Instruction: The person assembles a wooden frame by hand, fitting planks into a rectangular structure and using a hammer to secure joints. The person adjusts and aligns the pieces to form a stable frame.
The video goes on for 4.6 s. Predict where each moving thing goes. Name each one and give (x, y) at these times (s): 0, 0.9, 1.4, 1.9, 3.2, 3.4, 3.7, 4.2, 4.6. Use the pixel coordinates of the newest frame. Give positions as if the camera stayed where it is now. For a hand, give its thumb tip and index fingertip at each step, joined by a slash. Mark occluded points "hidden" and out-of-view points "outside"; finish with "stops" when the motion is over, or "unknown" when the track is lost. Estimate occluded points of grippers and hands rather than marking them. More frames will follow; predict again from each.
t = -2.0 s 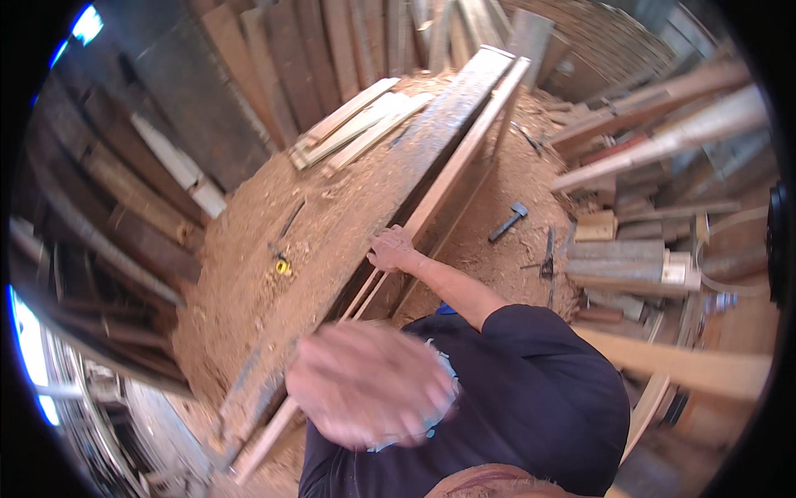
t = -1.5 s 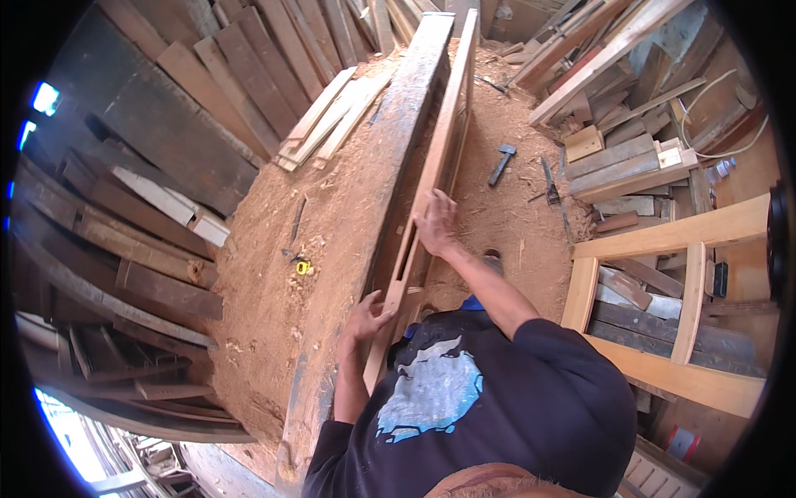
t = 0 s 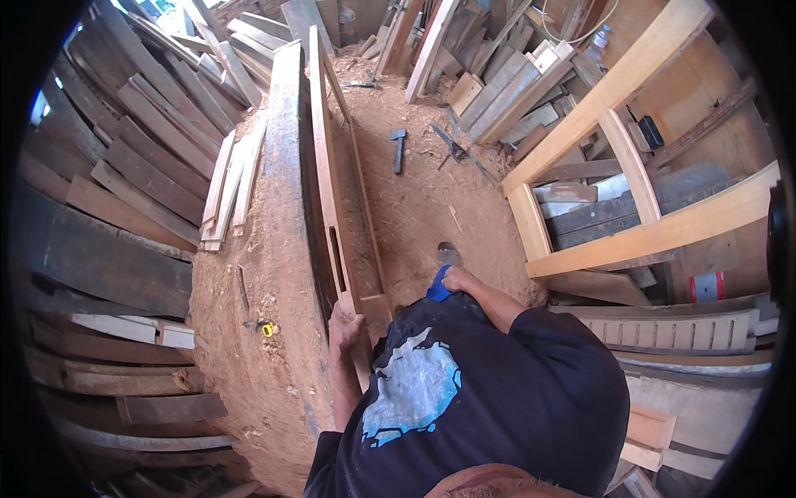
long wooden door frame with crossbar and lock slot: (366, 306) (361, 305) (357, 304) (352, 303) stops
left hand: (362, 315)/(348, 299) (353, 311)/(338, 297) (351, 311)/(334, 294) (336, 315)/(324, 303) (316, 319)/(307, 311) (315, 318)/(307, 311) (314, 323)/(307, 319) stops
right hand: (446, 283)/(449, 283) (444, 272)/(448, 272) (436, 264)/(441, 262) (435, 263)/(441, 262) (441, 271)/(447, 272) (445, 278)/(451, 281) (452, 288)/(457, 291) stops

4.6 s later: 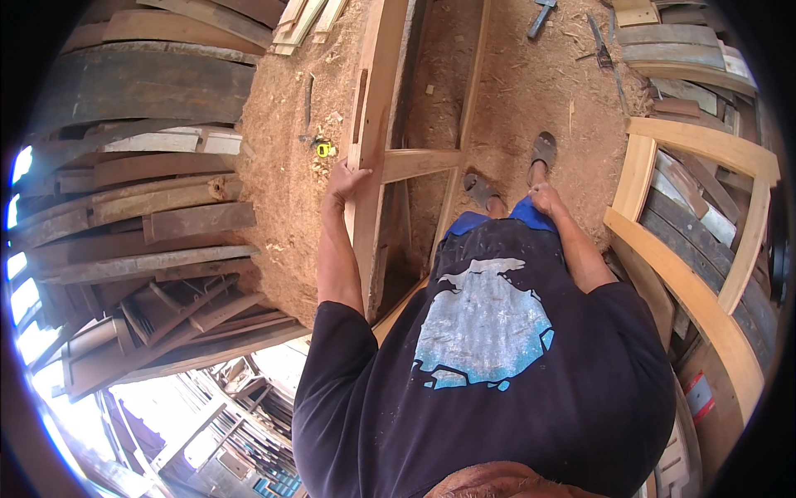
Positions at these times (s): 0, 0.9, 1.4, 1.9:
left hand: (370, 172)/(363, 160) (371, 170)/(366, 157) (372, 170)/(344, 171) (375, 171)/(348, 180)
right hand: (528, 195)/(531, 196) (527, 190)/(529, 191) (546, 183)/(548, 180) (566, 130)/(572, 133)

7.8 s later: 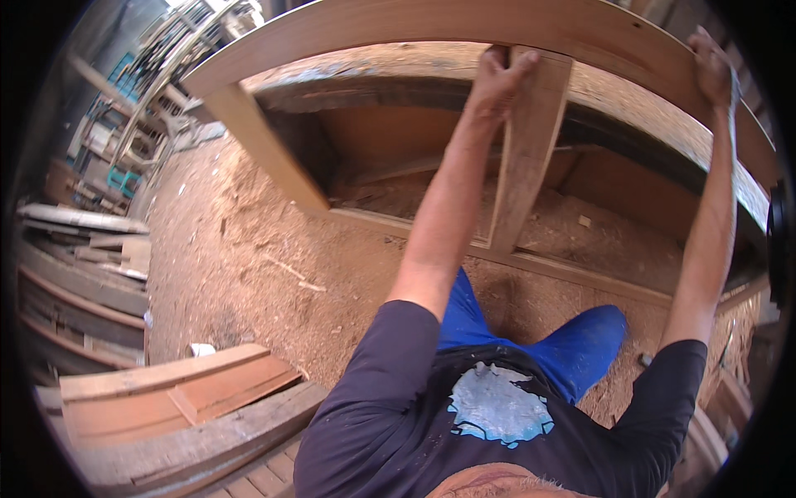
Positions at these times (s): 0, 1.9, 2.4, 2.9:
long wooden door frame with crossbar and lock slot: (529, 156) (526, 162) (544, 161) (540, 159)
left hand: (534, 54)/(526, 38) (510, 39)/(517, 31) (496, 44)/(494, 38) (491, 45)/(475, 35)

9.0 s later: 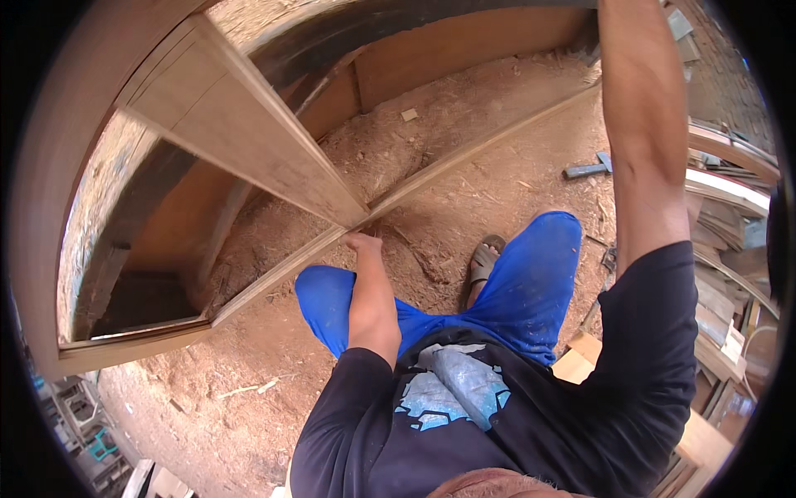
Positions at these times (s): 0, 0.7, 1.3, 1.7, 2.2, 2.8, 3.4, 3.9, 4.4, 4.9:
long wooden door frame with crossbar and lock slot: (255, 137) (230, 204) (245, 221) (232, 223) (197, 260) hidden (244, 106) (358, 94) (365, 138) (345, 132)
left hand: (340, 225)/(354, 213) (325, 238)/(336, 227) (334, 233)/(340, 227) (337, 239)/(344, 225) (329, 286)/(336, 264) (325, 484)/(331, 427) (376, 490)/(390, 438) (427, 478)/(439, 430) (432, 495)/(444, 439) outside/(435, 441)
right hand: (573, 5)/(578, 8) (565, 72)/(565, 75) outside unknown

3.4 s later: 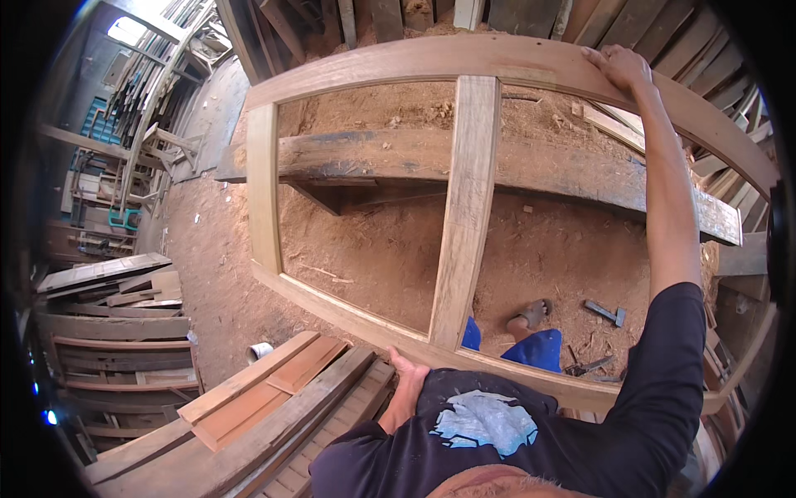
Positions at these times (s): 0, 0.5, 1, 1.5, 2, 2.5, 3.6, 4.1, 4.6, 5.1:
long wooden door frame with crossbar and lock slot: (468, 212) (495, 222) (490, 228) (487, 219) (486, 206) (481, 196) (488, 204) (494, 195) stops
left hand: (387, 345)/(408, 332) (409, 355)/(427, 347) (407, 360)/(427, 349) (407, 350)/(426, 342) (419, 341)/(410, 356) (466, 295)/(453, 296) (466, 304)/(456, 288) (495, 136)/(477, 127) (488, 172)/(476, 172) (484, 275)/(472, 261)
right hand: (592, 54)/(611, 64) (594, 81)/(609, 90) (573, 108)/(586, 116) (567, 120)/(578, 113) (599, 181)/(611, 178) (597, 181)/(609, 177) (602, 181)/(614, 176) stops

